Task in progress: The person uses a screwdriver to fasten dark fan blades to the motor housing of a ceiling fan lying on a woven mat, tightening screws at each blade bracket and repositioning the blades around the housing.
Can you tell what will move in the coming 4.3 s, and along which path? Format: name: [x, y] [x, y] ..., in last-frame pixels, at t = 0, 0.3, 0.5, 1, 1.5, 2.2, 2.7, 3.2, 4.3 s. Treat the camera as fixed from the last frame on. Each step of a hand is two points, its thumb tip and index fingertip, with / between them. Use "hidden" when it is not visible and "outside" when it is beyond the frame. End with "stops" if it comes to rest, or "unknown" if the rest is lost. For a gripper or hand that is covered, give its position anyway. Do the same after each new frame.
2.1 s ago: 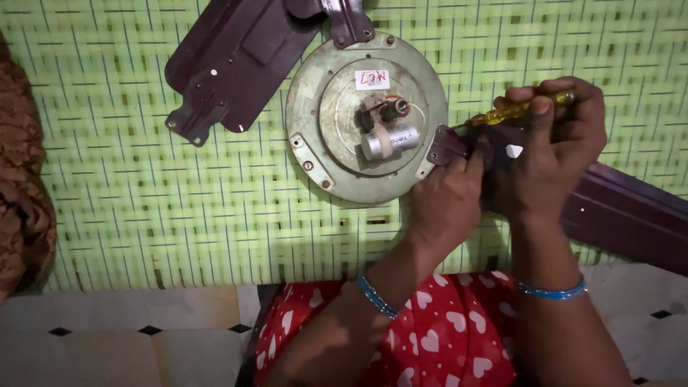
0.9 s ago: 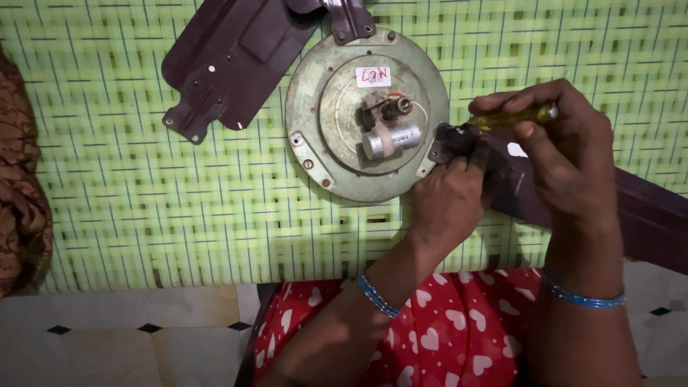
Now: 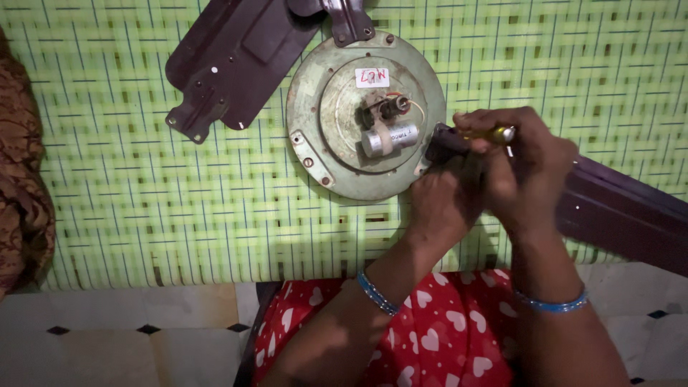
yellow-handled screwdriver: [489, 134] [509, 130] [625, 128] [410, 148] [460, 141] [497, 133] [492, 136] [489, 139] [485, 127]
round fan motor housing: [367, 116] [367, 116] [367, 116] [367, 112] [427, 106] [465, 101] [462, 99] [457, 97] [452, 87]
dark maroon fan blade: [241, 54] [241, 54] [241, 54] [241, 54] [241, 54] [241, 54] [289, 0] [280, 15] [162, 78]
dark fan blade with white patch: [607, 210] [601, 204] [628, 181] stops
left hand: [482, 184]/[480, 159] [481, 179]/[480, 161] [493, 179]/[491, 161] [292, 88]/[268, 74] [373, 96]/[349, 68] [393, 91]/[365, 55] outside outside [110, 75]/[140, 93]
right hand: [490, 130]/[479, 125] [506, 122]/[508, 120] [582, 108]/[588, 109] [367, 161]/[410, 84] [412, 128]/[469, 86] [450, 108]/[505, 97] [443, 111]/[494, 93] [441, 114]/[488, 97] [437, 115]/[499, 86]

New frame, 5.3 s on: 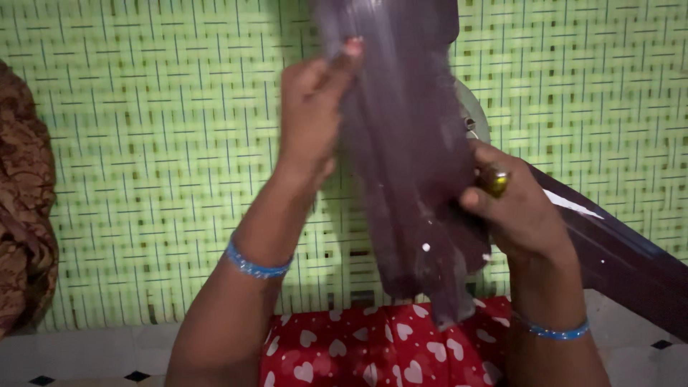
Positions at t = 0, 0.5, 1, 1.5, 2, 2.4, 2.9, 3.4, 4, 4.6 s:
yellow-handled screwdriver: [496, 182] [604, 145] [603, 147] [591, 139] [534, 145] [491, 167] [489, 180] [509, 168] [468, 175] [424, 183]
round fan motor housing: [469, 118] [427, 138] [401, 151] [354, 141] [339, 115] [336, 112] [341, 111] [339, 112] [338, 113] [344, 142]
dark maroon fan blade: [406, 140] [565, 89] [558, 94] [564, 81] [546, 78] [546, 105] [545, 108] [550, 117] [549, 120] [558, 169]
dark maroon fan blade: hidden hidden [257, 28] [247, 292] [259, 281] [221, 323] stops
right hand: [458, 195]/[446, 165] [581, 119]/[569, 112] [577, 120]/[563, 106] [575, 106]/[561, 101] [527, 118]/[514, 114] [528, 123]/[519, 125] [509, 132]/[501, 135] [476, 163]/[492, 167] [408, 161]/[411, 120] [404, 192]/[414, 160]

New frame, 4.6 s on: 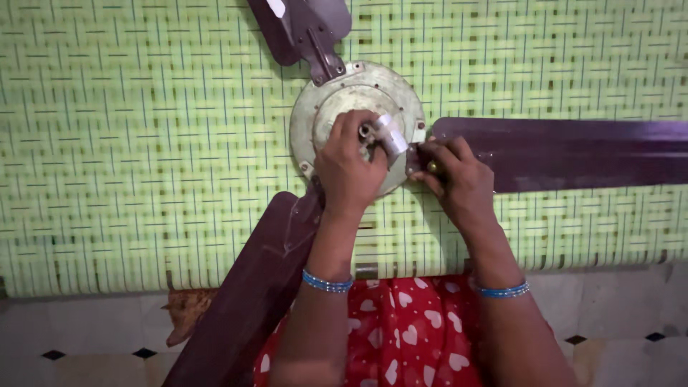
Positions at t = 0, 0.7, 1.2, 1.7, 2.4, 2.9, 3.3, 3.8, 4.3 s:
yellow-handled screwdriver: [433, 167] [442, 164] [441, 161] [476, 148] [465, 156] [491, 142] stops
dark maroon fan blade: [559, 155] [541, 164] [550, 168] [560, 173] [560, 171] [560, 171] [558, 172] stops
left hand: [381, 143]/[371, 117] [374, 142]/[368, 114] [386, 136]/[377, 101] [411, 146]/[427, 135] [445, 151]/[443, 121] [471, 189]/[462, 176] [463, 200]/[465, 165] [468, 200]/[461, 161] [492, 212]/[469, 163]
right hand: [414, 175]/[424, 145] [422, 168]/[433, 135] [422, 169]/[430, 143] [452, 147]/[453, 137] [441, 162]/[445, 155] [465, 143]/[467, 137] [468, 139]/[473, 134] [470, 141]/[473, 136] [465, 144]/[466, 136]

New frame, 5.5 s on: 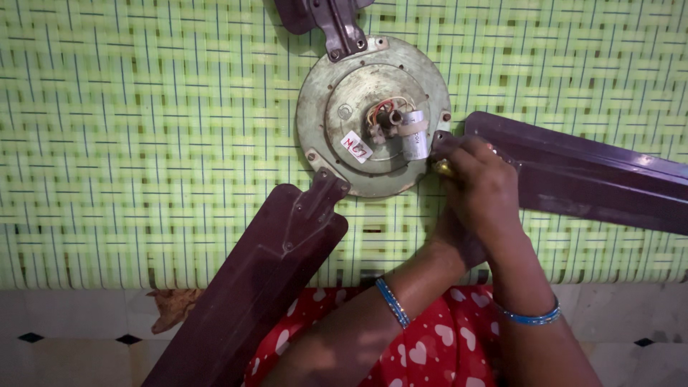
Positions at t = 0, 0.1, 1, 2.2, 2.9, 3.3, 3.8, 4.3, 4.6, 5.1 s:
yellow-handled screwdriver: [443, 167] [443, 166] [440, 170] [536, 141] [517, 147] [508, 148] [502, 151] stops
dark maroon fan blade: [575, 172] [575, 172] [574, 173] [590, 179] [586, 178] [589, 180] [587, 181] [585, 181] [577, 179] [577, 178]
small metal screw: hidden hidden hidden [500, 133] [480, 152] [458, 177] [422, 176] [409, 162] [412, 165] [413, 167]
left hand: [500, 227]/[501, 194] [500, 228]/[502, 195] [501, 226]/[506, 189] [496, 210]/[489, 169] [476, 159]/[476, 147] [460, 179]/[454, 177] [420, 183]/[418, 173] [408, 174]/[402, 161] [410, 174]/[394, 167] [414, 176]/[402, 166]
right hand: [445, 172]/[439, 149] [445, 172]/[440, 150] [442, 175]/[437, 157] [510, 134]/[505, 138] [486, 151]/[482, 157] [505, 134]/[474, 156] [486, 139]/[467, 158] [476, 142]/[461, 158] stops

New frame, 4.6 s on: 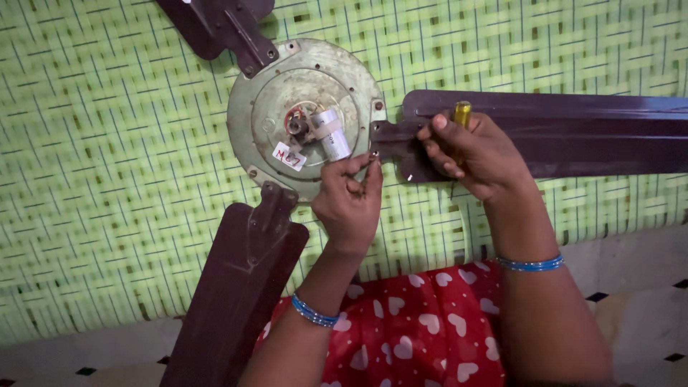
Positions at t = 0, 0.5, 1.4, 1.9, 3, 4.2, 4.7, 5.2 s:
left hand: [376, 163]/[357, 160] [380, 164]/[365, 157] [379, 162]/[371, 159] [380, 165]/[372, 159] [372, 161]/[369, 147] [381, 163]/[375, 152] [379, 158]/[367, 149] [383, 158]/[372, 147]

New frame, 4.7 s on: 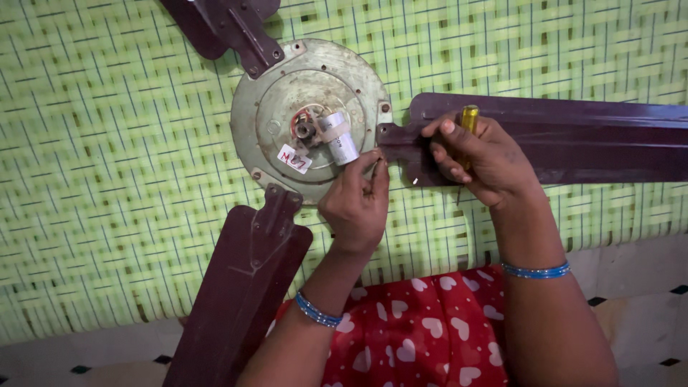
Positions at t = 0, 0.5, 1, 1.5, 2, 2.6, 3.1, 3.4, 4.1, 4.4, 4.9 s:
dark maroon fan blade: [550, 141] [551, 140] [545, 141] [535, 141] stops
left hand: [383, 161]/[371, 152] [386, 162]/[376, 151] [392, 165]/[374, 145] [390, 162]/[375, 145] [397, 163]/[378, 145] [397, 165]/[379, 144] [398, 165]/[378, 143] [391, 162]/[378, 143] [396, 159]/[378, 138] stops

